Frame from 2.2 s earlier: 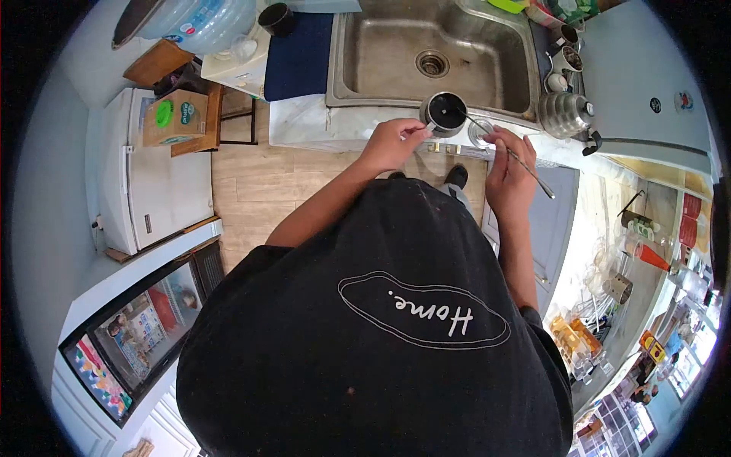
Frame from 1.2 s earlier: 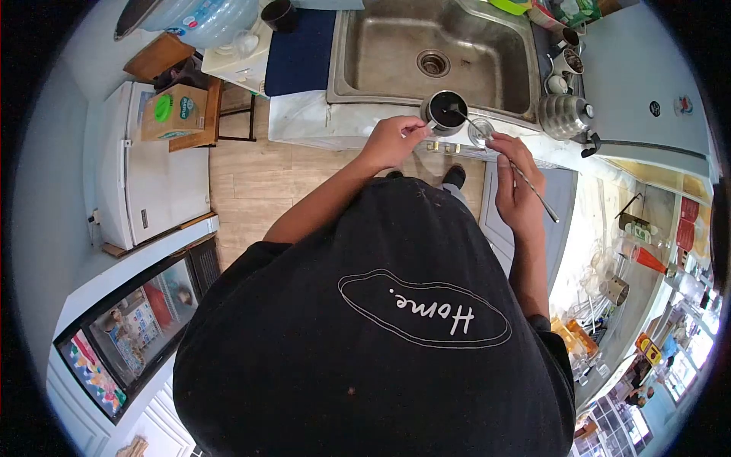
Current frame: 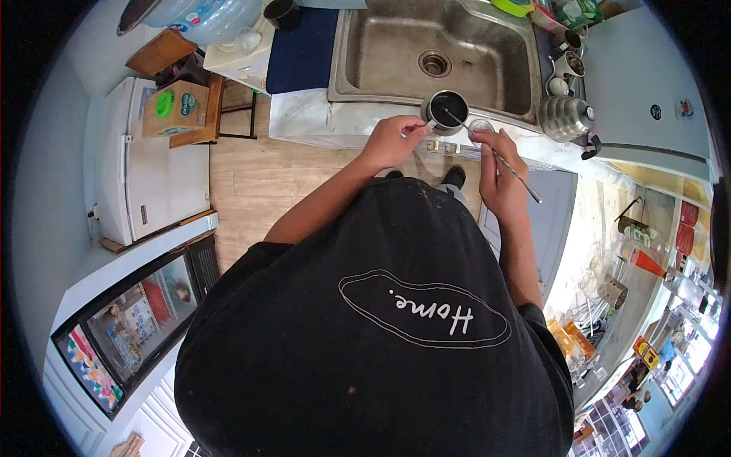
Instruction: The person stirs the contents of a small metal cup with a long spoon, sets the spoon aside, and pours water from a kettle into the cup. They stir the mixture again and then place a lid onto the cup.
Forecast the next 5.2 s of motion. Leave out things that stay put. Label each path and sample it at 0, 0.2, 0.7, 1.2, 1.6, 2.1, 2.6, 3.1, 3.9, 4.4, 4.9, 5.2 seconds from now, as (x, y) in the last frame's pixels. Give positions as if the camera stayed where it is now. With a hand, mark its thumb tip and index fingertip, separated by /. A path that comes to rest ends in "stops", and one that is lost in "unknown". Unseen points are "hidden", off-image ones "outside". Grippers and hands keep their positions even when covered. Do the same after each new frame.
long metal bar spoon: (491, 150) (497, 148) (492, 155) (498, 159) (499, 158) (492, 160) (490, 156) (489, 158) (486, 155) (504, 155) (505, 149) (515, 158)
right hand: (487, 144)/(476, 135) (490, 145)/(484, 135) (488, 152)/(481, 142) (495, 158)/(486, 149) (495, 156)/(486, 149) (485, 153)/(481, 149) (483, 150)/(480, 145) (484, 155)/(480, 149) (486, 150)/(476, 144) (503, 151)/(490, 144) (501, 145)/(494, 140) (508, 153)/(499, 146)

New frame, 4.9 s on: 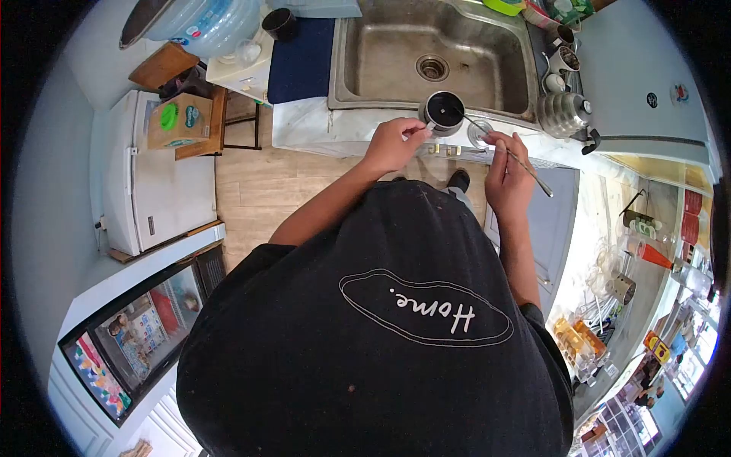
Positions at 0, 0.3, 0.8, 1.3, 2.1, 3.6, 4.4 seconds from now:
long metal bar spoon: (500, 145) (508, 152) (568, 162) (631, 134) (615, 73) (602, 63) (602, 63)
left hand: (428, 134)/(423, 129) (429, 132)/(423, 125) (411, 127)/(404, 115) (509, 118)/(501, 100) (547, 128)/(539, 115) (538, 132)/(530, 121) (472, 172)/(465, 161)
right hand: (498, 143)/(491, 138) (505, 149)/(495, 143) (565, 150)/(546, 145) (645, 142)/(631, 131) (618, 67)/(610, 71) (606, 108)/(607, 107) (497, 143)/(508, 138)

